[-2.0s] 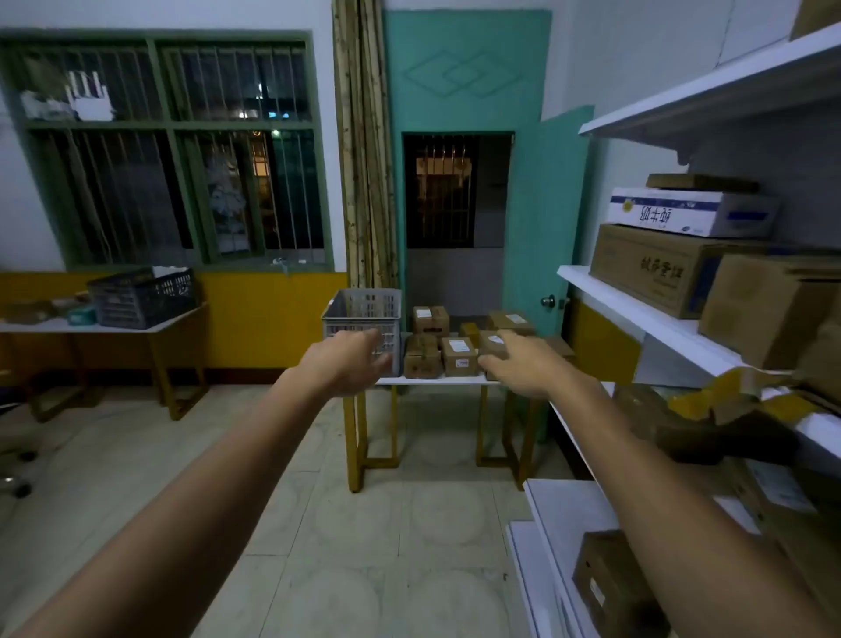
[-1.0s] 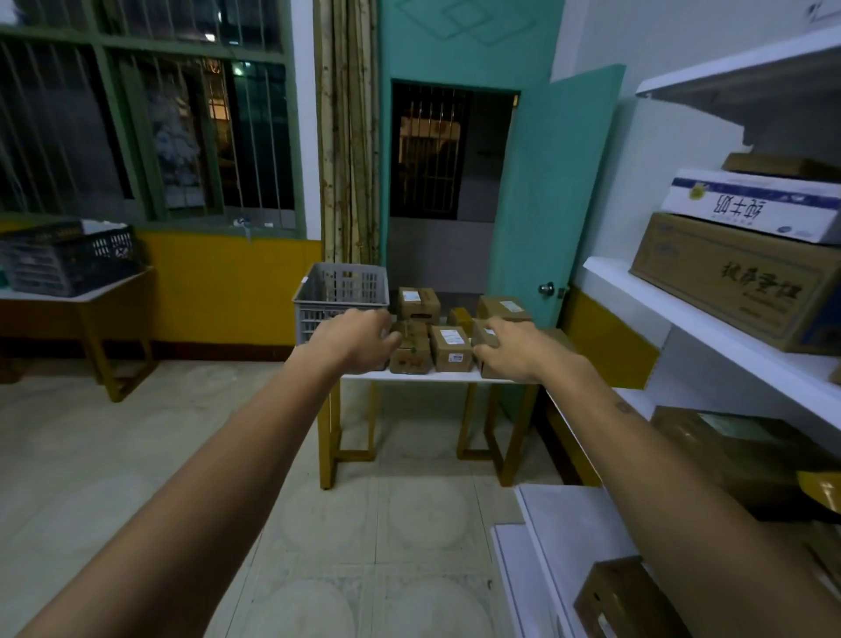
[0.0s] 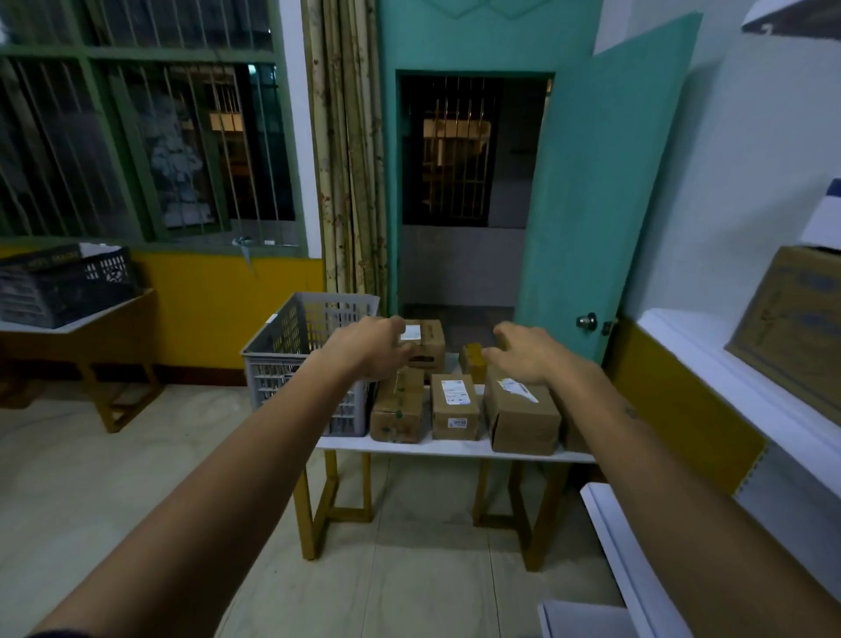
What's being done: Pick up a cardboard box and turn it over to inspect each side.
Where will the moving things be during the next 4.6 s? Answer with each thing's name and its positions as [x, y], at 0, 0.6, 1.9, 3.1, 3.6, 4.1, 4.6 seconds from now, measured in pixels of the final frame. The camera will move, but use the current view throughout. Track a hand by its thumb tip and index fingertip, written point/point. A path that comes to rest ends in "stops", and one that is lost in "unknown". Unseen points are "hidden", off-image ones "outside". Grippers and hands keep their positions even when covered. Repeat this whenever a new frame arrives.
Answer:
taped cardboard box with red lettering and green logos: [398, 406] [398, 406] [398, 406] [398, 406] [398, 406] [403, 406] [407, 382]
left hand: [413, 340]/[400, 331] [382, 277]/[372, 271] [413, 260]/[403, 253] [420, 305]/[411, 302] [406, 369]/[399, 360] [406, 390]/[396, 380] [409, 370]/[398, 362]
right hand: [482, 347]/[495, 327] [439, 282]/[452, 266] [450, 263]/[460, 254] [437, 301]/[438, 300] [420, 357]/[421, 357] [411, 379]/[418, 376] [412, 355]/[416, 358]

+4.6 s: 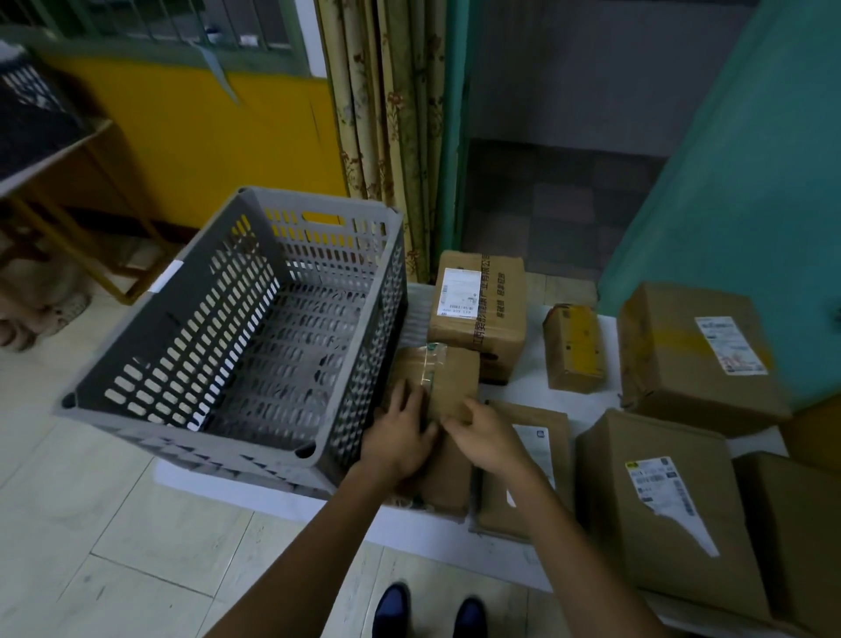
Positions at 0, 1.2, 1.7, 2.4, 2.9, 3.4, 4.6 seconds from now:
taped cardboard box with red lettering and green logos: [435, 421] [544, 306] [551, 337] [541, 349] [556, 323] [542, 370] [528, 314]
left hand: [438, 421]/[421, 385] [532, 427]/[515, 283] [549, 399]/[488, 260] [524, 357]/[474, 259] [535, 392]/[466, 251] [517, 365]/[464, 258] [478, 315]/[448, 250]
right hand: [445, 414]/[456, 397] [647, 321]/[633, 298] [591, 395]/[631, 294] [577, 379]/[605, 325] [597, 351]/[620, 311] [624, 344]/[616, 321] [587, 358]/[602, 300]

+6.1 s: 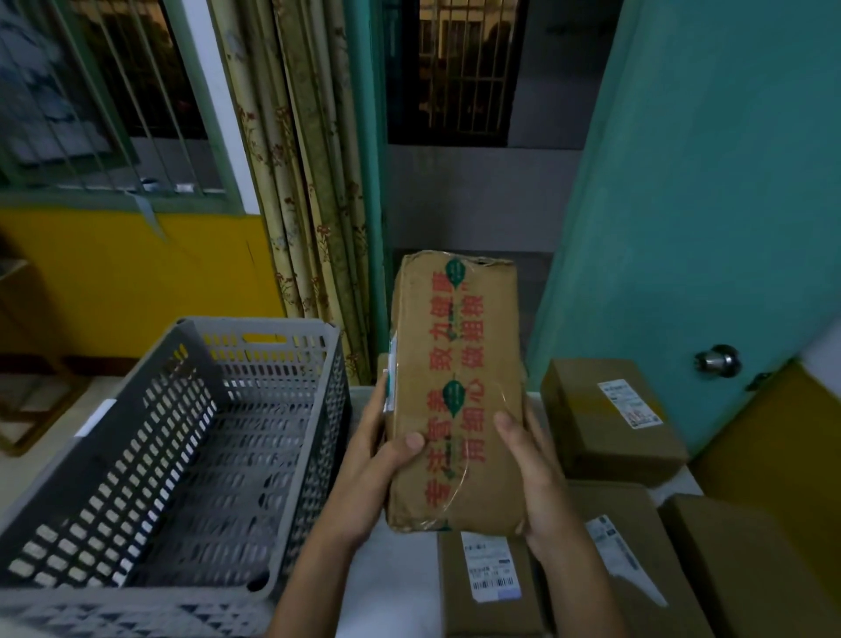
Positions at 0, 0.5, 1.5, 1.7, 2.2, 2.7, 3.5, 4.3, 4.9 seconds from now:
taped cardboard box with red lettering and green logos: [457, 392] [446, 422] [476, 371] [471, 361] [450, 351] [470, 343] [448, 420] [448, 424] [470, 358]
left hand: [438, 438]/[400, 370] [425, 401]/[425, 383] [450, 414]/[430, 353] [440, 416]/[427, 359] [423, 393]/[403, 350] [385, 382]/[381, 350] [413, 372]/[399, 350] [380, 364]/[382, 359] [453, 422]/[420, 354]
right hand: [486, 412]/[492, 375] [482, 398]/[486, 394] [505, 365]/[513, 341] [505, 366]/[510, 348] [496, 386]/[506, 342] [524, 378]/[511, 366] [509, 375]/[509, 380] [515, 385]/[488, 391] [500, 384]/[506, 355]

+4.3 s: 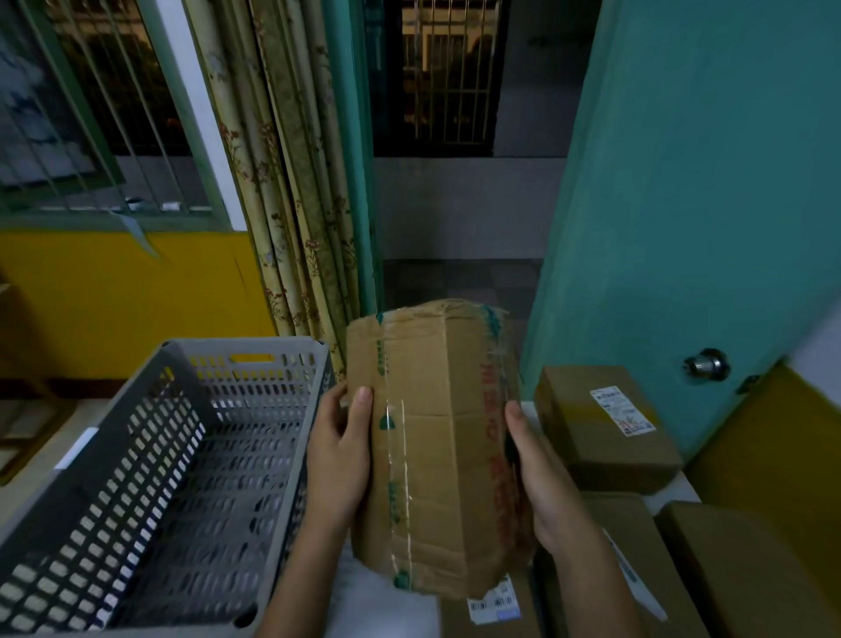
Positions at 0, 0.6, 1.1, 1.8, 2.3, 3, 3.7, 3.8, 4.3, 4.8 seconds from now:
taped cardboard box with red lettering and green logos: [436, 445] [455, 377] [441, 440] [428, 455] [434, 475] [433, 408] [443, 430] [448, 432] [442, 443] [442, 414]
left hand: [365, 385]/[368, 379] [439, 443]/[405, 373] [411, 399]/[398, 406] [405, 400]/[390, 398] [355, 380]/[394, 382] [387, 390]/[369, 370] [412, 405]/[405, 387] [424, 421]/[411, 398] [406, 406]/[408, 381] [390, 407]/[379, 384]
right hand: [502, 402]/[476, 408] [486, 403]/[492, 371] [483, 403]/[479, 408] [481, 387]/[466, 400] [479, 414]/[469, 423] [487, 426]/[488, 389] [458, 429]/[475, 397] [465, 428]/[479, 399] [451, 435]/[475, 398] [483, 416]/[489, 401]

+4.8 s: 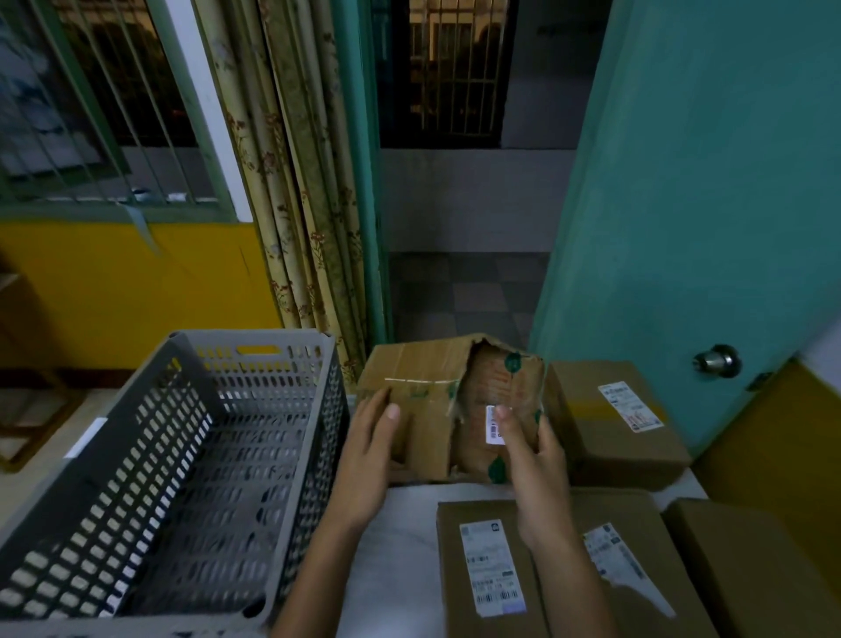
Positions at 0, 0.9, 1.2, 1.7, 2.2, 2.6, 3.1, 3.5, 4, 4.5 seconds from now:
taped cardboard box with red lettering and green logos: [451, 409] [352, 403] [314, 429] [286, 425] [242, 436] [153, 408] [153, 428] [182, 426] [211, 439] [222, 435]
left hand: [398, 401]/[387, 378] [234, 395]/[258, 399] [207, 416]/[253, 422] [197, 437]/[199, 406] [157, 434]/[171, 423] [75, 447]/[128, 439] [153, 456]/[139, 418] [170, 430]/[181, 419] [206, 430]/[205, 446] [225, 437]/[203, 481]
right hand: [493, 411]/[499, 396] [484, 393]/[465, 385] [411, 425]/[441, 390] [397, 431]/[408, 381] [342, 414]/[352, 381] [247, 409]/[290, 365] [208, 386]/[256, 371] [207, 401]/[277, 374] [216, 421]/[251, 403] [252, 443]/[275, 430]

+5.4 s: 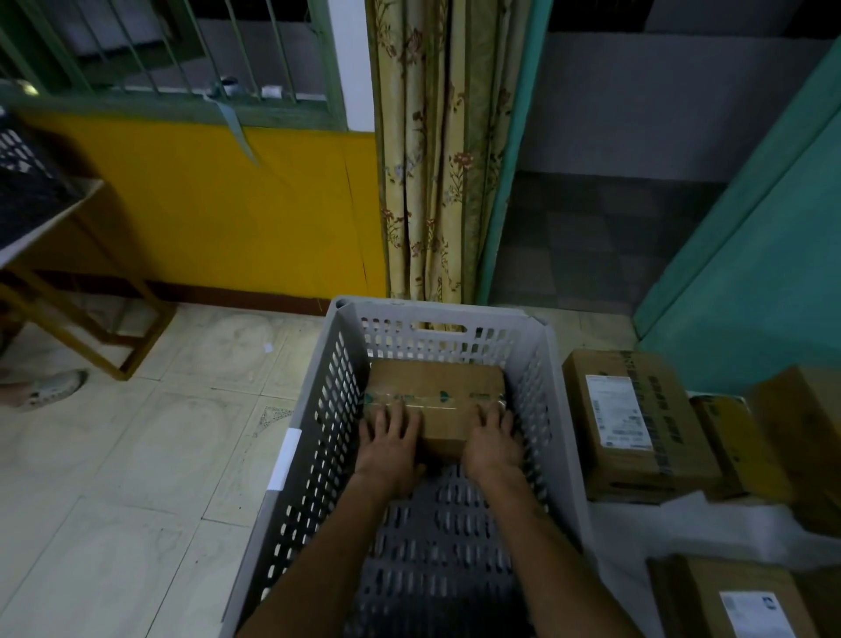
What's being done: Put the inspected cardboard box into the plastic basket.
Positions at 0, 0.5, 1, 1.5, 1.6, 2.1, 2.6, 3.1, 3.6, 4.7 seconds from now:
taped cardboard box with red lettering and green logos: [435, 406] [443, 424] stops
cardboard box with black print and white label: [636, 425] [636, 425] [636, 425] [636, 425] [636, 425] [636, 425] [636, 425] [636, 425] [636, 425] [678, 409]
left hand: [425, 460]/[415, 405] [439, 387]/[434, 342] [542, 329]/[523, 264] outside/[798, 283] outside/[840, 294] outside/[836, 302] [789, 367]/[746, 293] [740, 386]/[684, 328] [683, 452]/[631, 384] [689, 446]/[642, 383]
right hand: [468, 454]/[478, 404] [470, 375]/[467, 364] [632, 333]/[661, 296] outside outside outside outside [805, 374]/[818, 324] [709, 435]/[722, 389] [720, 453]/[735, 389]

